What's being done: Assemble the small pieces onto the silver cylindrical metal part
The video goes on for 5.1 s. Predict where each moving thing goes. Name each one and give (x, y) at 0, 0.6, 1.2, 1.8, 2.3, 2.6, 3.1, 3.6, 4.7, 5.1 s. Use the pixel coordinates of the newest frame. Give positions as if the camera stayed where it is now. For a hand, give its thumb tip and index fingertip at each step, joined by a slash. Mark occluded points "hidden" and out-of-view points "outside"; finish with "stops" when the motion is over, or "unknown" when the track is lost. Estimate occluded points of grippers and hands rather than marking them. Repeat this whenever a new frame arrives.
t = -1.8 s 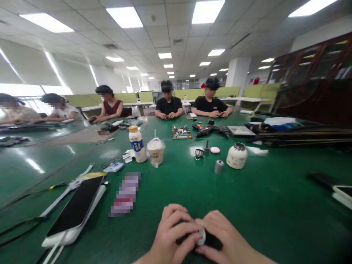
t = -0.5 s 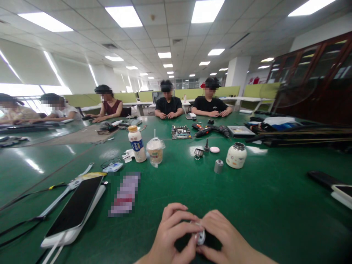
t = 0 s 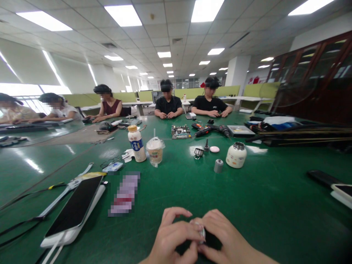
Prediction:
left hand: (190, 236)/(205, 241) (186, 242)/(200, 242) (187, 240)/(199, 238) (193, 237)/(198, 238) (172, 192)/(172, 190) (175, 200)/(173, 186) (174, 198)/(175, 190) (192, 229)/(194, 226) (195, 231)/(199, 230) (198, 234)/(198, 230)
right hand: (197, 247)/(197, 239) (196, 248)/(196, 241) (196, 251)/(194, 240) (196, 252)/(194, 238) (197, 250)/(191, 227) stops

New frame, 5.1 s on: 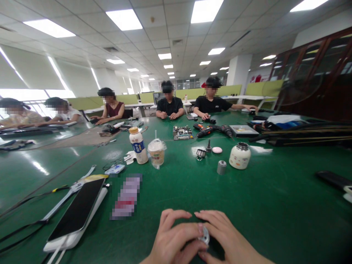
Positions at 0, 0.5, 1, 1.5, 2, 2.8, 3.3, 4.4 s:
left hand: (201, 239)/(201, 236) (202, 247)/(210, 238) (198, 243)/(208, 242) (203, 246)/(207, 239) (205, 251)/(207, 238) (203, 250)/(208, 238) (201, 250)/(204, 242) (199, 254)/(205, 245)

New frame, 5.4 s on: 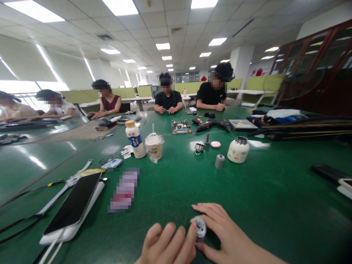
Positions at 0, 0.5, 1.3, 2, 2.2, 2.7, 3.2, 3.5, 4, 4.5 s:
left hand: (193, 238)/(195, 227) (193, 237)/(199, 225) (199, 240)/(200, 223) (200, 241)/(199, 221) (203, 249)/(206, 229) (198, 241)/(208, 229) (184, 218)/(195, 209) (175, 194)/(179, 191) (174, 196)/(179, 192) (174, 197)/(179, 193)
right hand: (202, 245)/(194, 225) (202, 243)/(193, 224) (201, 242)/(193, 221) (202, 243)/(193, 219) (201, 244)/(193, 221) (202, 244)/(192, 220) (199, 248)/(193, 223) (199, 247)/(192, 223) (199, 244)/(199, 199) (198, 244)/(200, 200)

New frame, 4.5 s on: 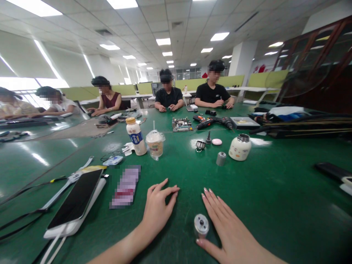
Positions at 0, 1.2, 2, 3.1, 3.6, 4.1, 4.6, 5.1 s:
left hand: (175, 194)/(180, 190) (175, 192)/(177, 190) (197, 225)/(208, 217) (194, 216)/(197, 211) (195, 223)/(200, 221) (198, 224)/(201, 210) (193, 208)/(189, 199) (181, 193)/(181, 190)

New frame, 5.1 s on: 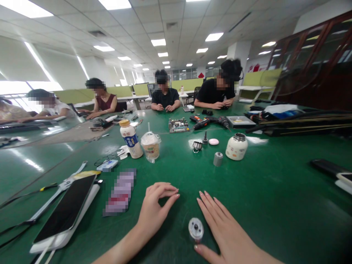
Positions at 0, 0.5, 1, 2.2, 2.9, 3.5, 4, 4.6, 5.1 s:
left hand: (177, 197)/(178, 193) (194, 229)/(200, 222) (193, 234)/(201, 220) (180, 201)/(178, 197) (182, 208)/(179, 205) (192, 225)/(196, 218) (187, 227)/(198, 215) (176, 196)/(173, 187) (177, 198)/(174, 192)

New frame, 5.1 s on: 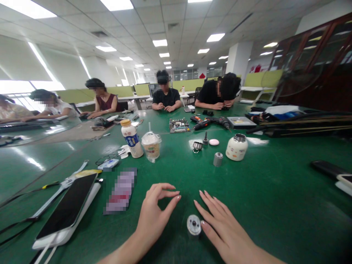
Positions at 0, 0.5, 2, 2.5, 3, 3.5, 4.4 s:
left hand: (176, 197)/(174, 191) (193, 223)/(194, 217) (185, 226)/(194, 214) (185, 223)/(194, 214) (186, 217)/(185, 208) (169, 194)/(169, 183) (189, 223)/(194, 214)

